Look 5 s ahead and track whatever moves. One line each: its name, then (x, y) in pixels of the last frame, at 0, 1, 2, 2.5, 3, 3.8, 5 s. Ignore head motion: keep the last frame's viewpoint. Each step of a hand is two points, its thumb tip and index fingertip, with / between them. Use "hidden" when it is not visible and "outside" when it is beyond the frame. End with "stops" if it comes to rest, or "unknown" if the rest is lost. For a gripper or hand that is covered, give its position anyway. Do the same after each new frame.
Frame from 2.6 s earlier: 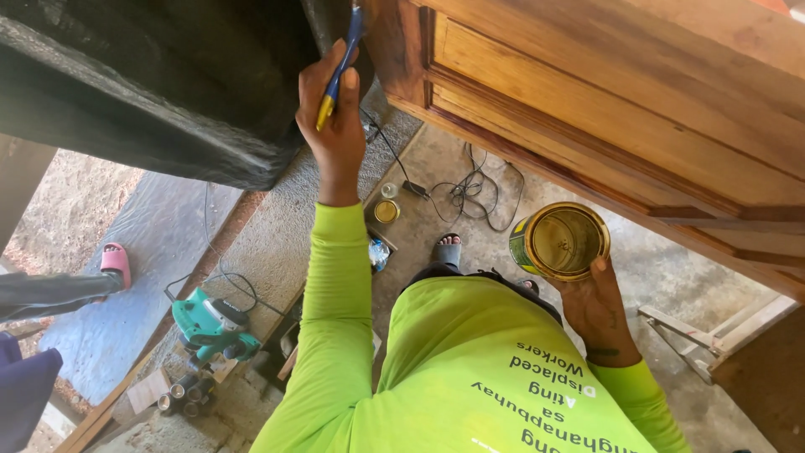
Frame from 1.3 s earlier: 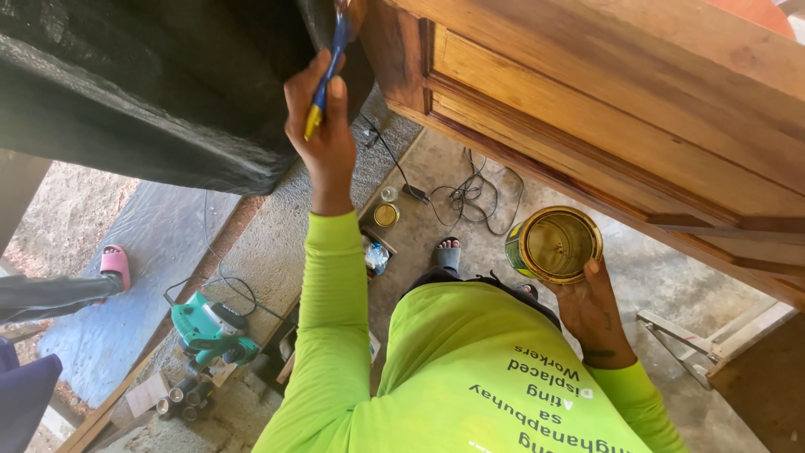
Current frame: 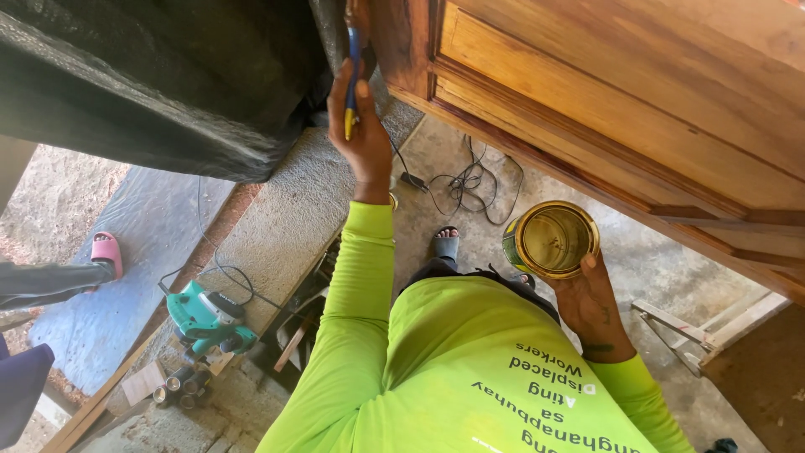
paintbrush with blue and yellow handle: (353, 48) (395, 85) (570, 246) (564, 247) (563, 246) (558, 244) (386, 202)
open varnish can with gold rim: (553, 240) (553, 247) (550, 246) (553, 250) (551, 250) (550, 249) (486, 215)
left hand: (366, 87)/(351, 64) (386, 123)/(377, 102) (579, 264)/(574, 243) (574, 258)/(557, 243) (572, 258)/(559, 242) (567, 258)/(558, 242) (338, 186)/(357, 185)
right hand: (588, 254)/(569, 221) (588, 264)/(571, 227) (578, 267)/(569, 217) (584, 271)/(567, 217) (581, 271)/(564, 217) (585, 267)/(563, 216) (516, 230)/(501, 185)

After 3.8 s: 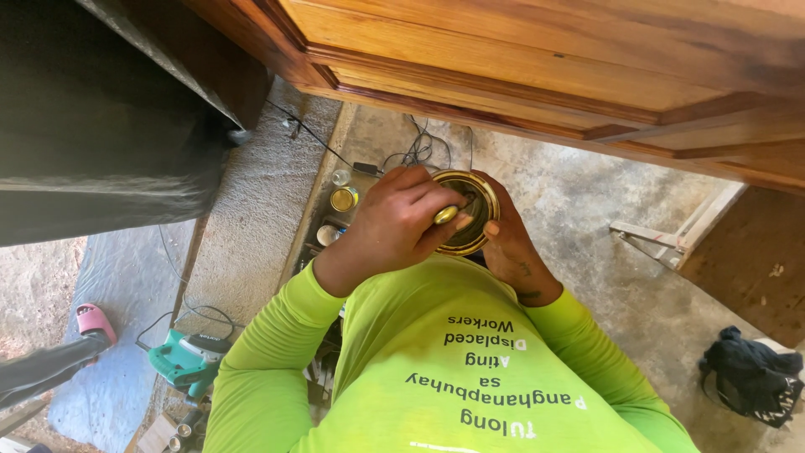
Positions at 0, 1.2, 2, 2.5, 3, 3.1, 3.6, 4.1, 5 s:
paintbrush with blue and yellow handle: (454, 209) (290, 217) (161, 78) (149, 78) (187, 96) (197, 103) (137, 86) (184, 88) (70, 104)
open varnish can with gold rim: (463, 211) (396, 197) (406, 205) (405, 204) (406, 204) (407, 207) (410, 211) (404, 210) (416, 213)
left hand: (467, 220)/(454, 207) (234, 218)/(256, 209) (195, 122)/(166, 105) (176, 128)/(154, 108) (219, 142)/(196, 127) (221, 151)/(202, 139) (172, 127)/(144, 113) (224, 138)/(192, 119) (96, 115)/(61, 98)
right hand: (492, 221)/(472, 173) (419, 205)/(405, 161) (434, 210)/(418, 168) (425, 211)/(417, 171) (432, 204)/(416, 169) (431, 207)/(417, 172) (435, 207)/(416, 183) (429, 211)/(417, 177) (441, 214)/(426, 179)

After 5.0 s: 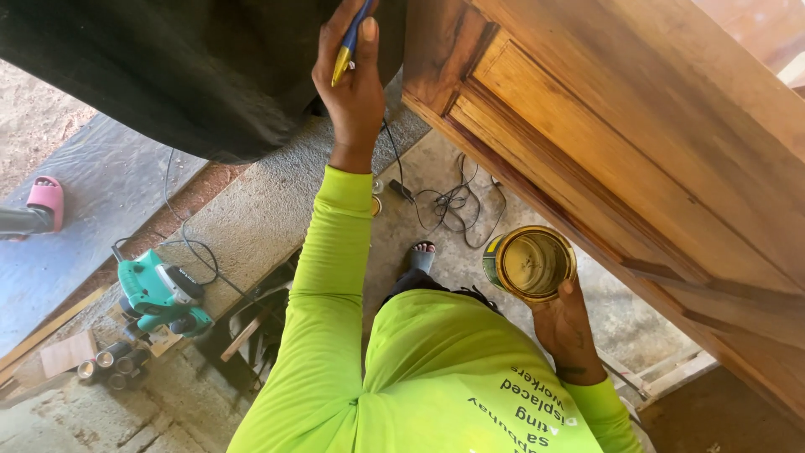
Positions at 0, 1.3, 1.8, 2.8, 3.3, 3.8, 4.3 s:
paintbrush with blue and yellow handle: (364, 10) (361, 18) (412, 23) (367, 28) (432, 37) (415, 9) (432, 5)
left hand: (373, 31)/(362, 1) (376, 21)/(369, 0) (411, 74)/(406, 51) (373, 45)/(366, 19) (423, 84)/(419, 64) (402, 50)/(397, 30) (424, 58)/(414, 35)

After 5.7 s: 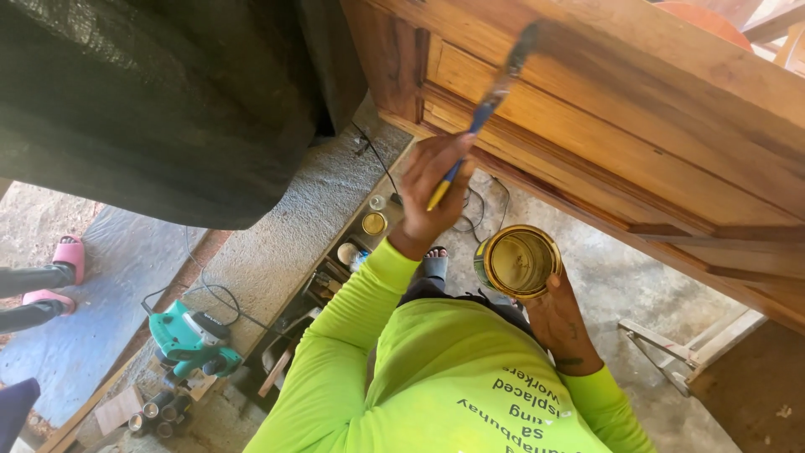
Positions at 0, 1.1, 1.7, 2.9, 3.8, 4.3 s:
paintbrush with blue and yellow handle: (483, 113) (470, 236) (528, 308) (633, 401) (626, 389) (620, 378)
open varnish can with gold rim: (519, 262) (555, 308) (570, 330) (591, 359) (609, 370) (602, 368)
left hand: (473, 163)/(468, 140) (426, 235)/(440, 230) (498, 309)/(497, 302) (621, 411)/(624, 404) (644, 399)/(633, 384) (635, 387)/(623, 373)
right hand: (553, 270)/(533, 240) (588, 330)/(572, 294) (601, 354)/(586, 314) (619, 398)/(623, 337) (636, 414)/(628, 341) (628, 408)/(620, 337)

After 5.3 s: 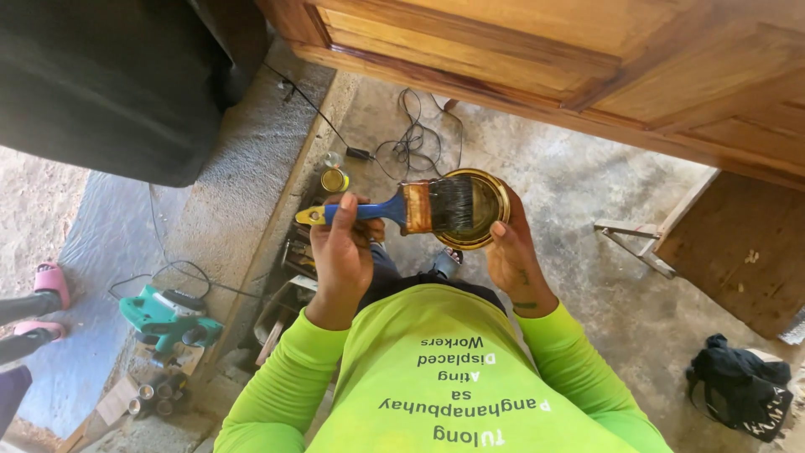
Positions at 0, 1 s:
paintbrush with blue and yellow handle: (392, 209) (283, 44)
open varnish can with gold rim: (472, 210) (401, 118)
left hand: (347, 200)/(358, 202) (249, 72)/(267, 58)
right hand: (498, 223)/(492, 181) (423, 121)/(422, 97)

